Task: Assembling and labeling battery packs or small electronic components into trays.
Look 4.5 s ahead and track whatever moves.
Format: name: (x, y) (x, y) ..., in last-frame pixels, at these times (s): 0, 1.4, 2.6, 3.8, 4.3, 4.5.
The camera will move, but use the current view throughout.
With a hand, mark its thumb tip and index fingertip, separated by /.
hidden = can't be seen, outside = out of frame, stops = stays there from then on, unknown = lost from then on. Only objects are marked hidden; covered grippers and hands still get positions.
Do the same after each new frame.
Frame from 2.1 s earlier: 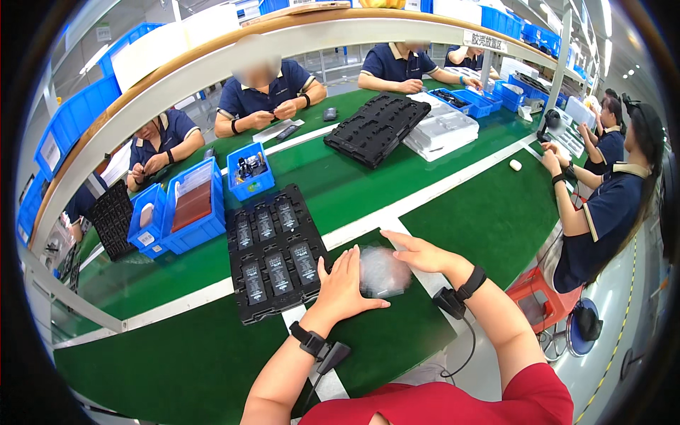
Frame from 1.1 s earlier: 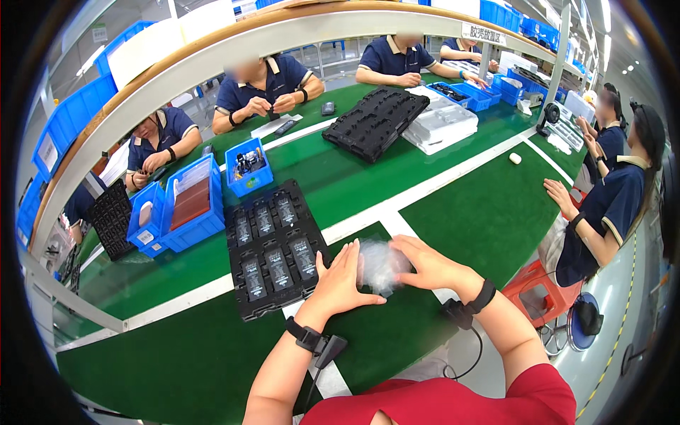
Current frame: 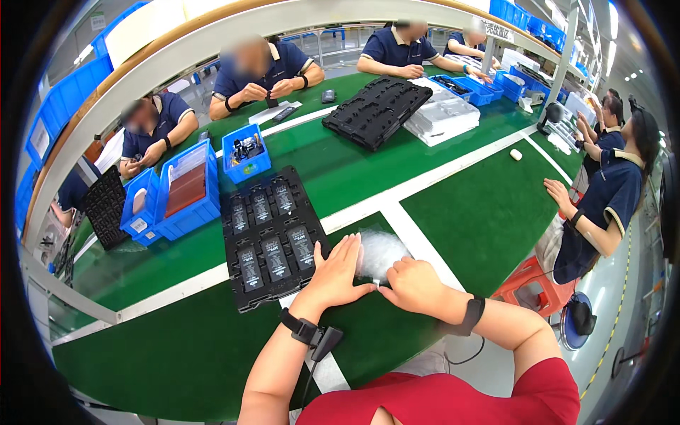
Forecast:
left hand: (372, 288)/(356, 236) (386, 285)/(361, 233) (390, 284)/(360, 228) (367, 287)/(351, 231) (348, 284)/(338, 253) (341, 281)/(334, 256)
right hand: (384, 294)/(396, 282) (412, 265)/(399, 242) (396, 237)/(376, 220) (401, 261)/(385, 229) (413, 273)/(399, 237) (413, 275)/(398, 237)

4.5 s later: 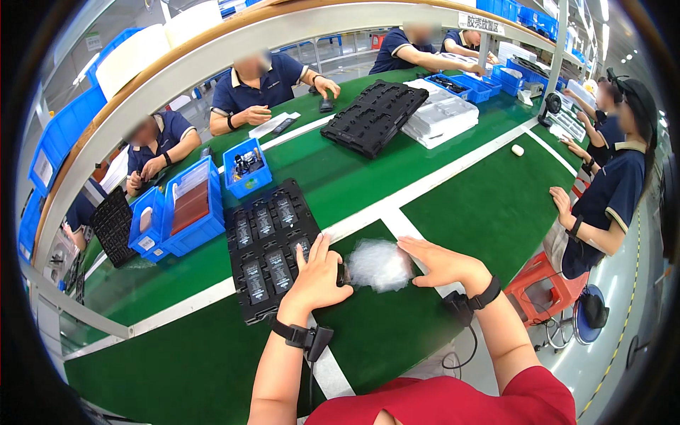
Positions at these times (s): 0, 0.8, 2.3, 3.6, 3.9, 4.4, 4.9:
left hand: (346, 290)/(338, 265) (354, 288)/(350, 271) (340, 291)/(334, 288) (349, 282)/(348, 258) stops
right hand: (417, 280)/(401, 243) (407, 284)/(398, 248) (393, 279)/(388, 264) (397, 231)/(399, 234) (400, 233)/(400, 236) (402, 235)/(403, 239) (410, 239)/(412, 243)

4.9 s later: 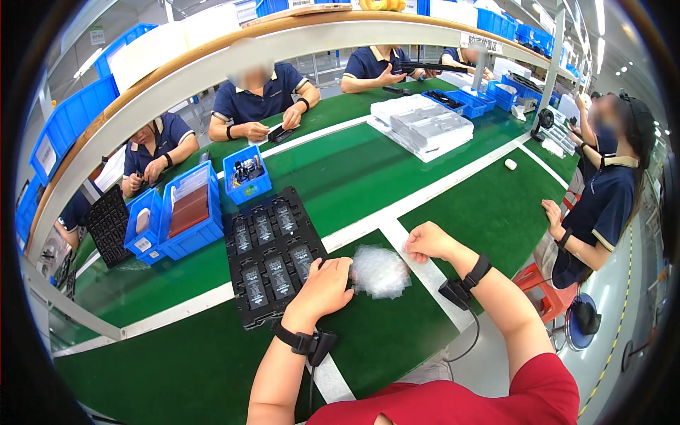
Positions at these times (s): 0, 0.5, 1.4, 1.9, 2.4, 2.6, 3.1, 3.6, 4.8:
left hand: (350, 291)/(349, 263) (351, 290)/(350, 264) (353, 289)/(350, 263) (354, 288)/(351, 261) (353, 283)/(348, 255) (353, 283)/(349, 254) (363, 280)/(355, 248) (368, 280)/(362, 246) (380, 345)/(392, 341)
right hand: (406, 248)/(408, 252) (415, 248)/(417, 253) (403, 257)/(405, 261) (419, 265)/(417, 267) (423, 265)/(419, 262) (421, 272)/(414, 267) (424, 265)/(422, 260) (407, 292)/(414, 251) (420, 212)/(413, 214)

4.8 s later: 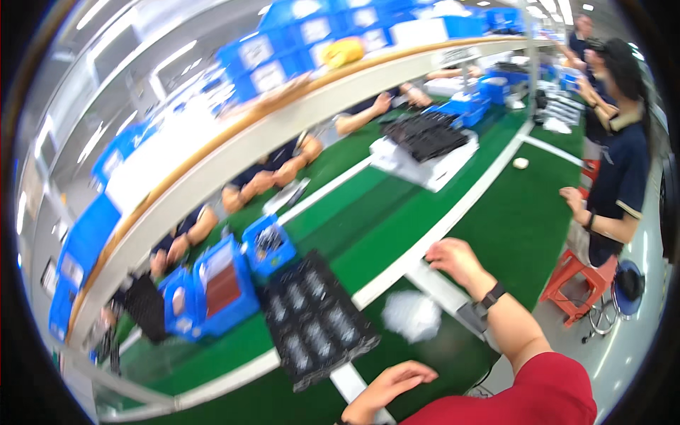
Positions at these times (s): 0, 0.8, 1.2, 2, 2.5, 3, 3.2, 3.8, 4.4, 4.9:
stack of black sticker sheets: hidden hidden hidden hidden hidden hidden hidden (522, 197) (470, 221) (348, 377)
left hand: (418, 383)/(429, 376) (341, 350)/(345, 375) (300, 370)/(308, 388) (316, 371)/(329, 375) (313, 370)/(325, 371) (312, 370)/(325, 370) (311, 370)/(324, 370) (313, 370)/(326, 370) (306, 372)/(330, 370) (341, 378)/(370, 363)
right hand: (435, 246)/(429, 249) (440, 234)/(429, 248) (429, 241)/(422, 251) (427, 246)/(424, 252) (517, 194)/(517, 192) (522, 197)/(519, 193) (521, 197)/(518, 194) (519, 195)/(519, 184) (475, 215)/(472, 208) (348, 373)/(322, 359)

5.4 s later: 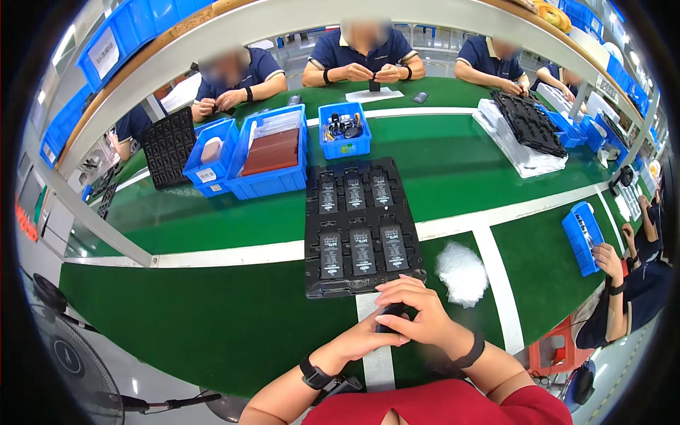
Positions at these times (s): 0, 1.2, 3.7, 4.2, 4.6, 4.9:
stack of black sticker sheets: (392, 317) (358, 304) (352, 308) (305, 303) (274, 305) (270, 292)
left hand: (403, 339)/(408, 309) (370, 316)/(383, 282) (365, 309)/(382, 290) (296, 308)/(305, 282) (264, 300)/(270, 288) (263, 289)/(259, 269)
right hand: (383, 322)/(383, 302) (519, 331)/(518, 309) unknown

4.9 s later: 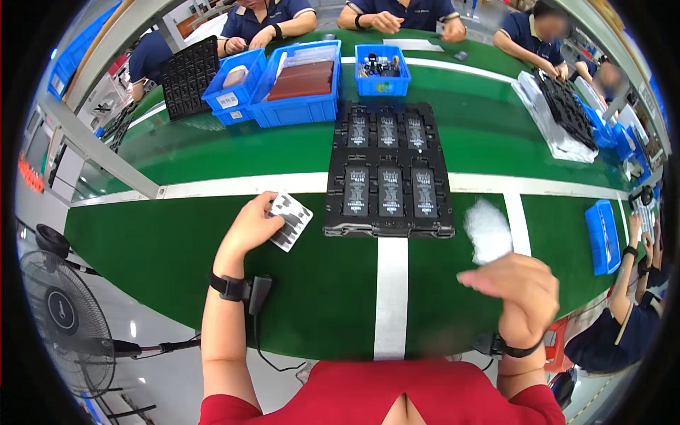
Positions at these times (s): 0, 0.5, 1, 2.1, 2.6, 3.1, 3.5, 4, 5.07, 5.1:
single black sticker sheet: hidden hidden (303, 213) (399, 262) (405, 276) (408, 282) (403, 278) (387, 288) (385, 280) (385, 280)
left hand: (279, 219)/(278, 198) (291, 209)/(281, 200) (290, 207)/(283, 202) (396, 254)/(395, 240) (404, 270)/(403, 258) (408, 280)/(407, 271) (395, 273)/(396, 259) (380, 288)/(393, 250) (374, 265)/(368, 227) (371, 259)/(364, 223)
right hand: (495, 290)/(482, 286) (487, 237)/(469, 229) (482, 240)/(463, 232) (420, 248)/(420, 229) (419, 263)/(419, 247) (418, 269)/(419, 260) (437, 244)/(433, 225) (528, 207)/(528, 202) (510, 210)/(517, 207) (514, 206)/(522, 202)

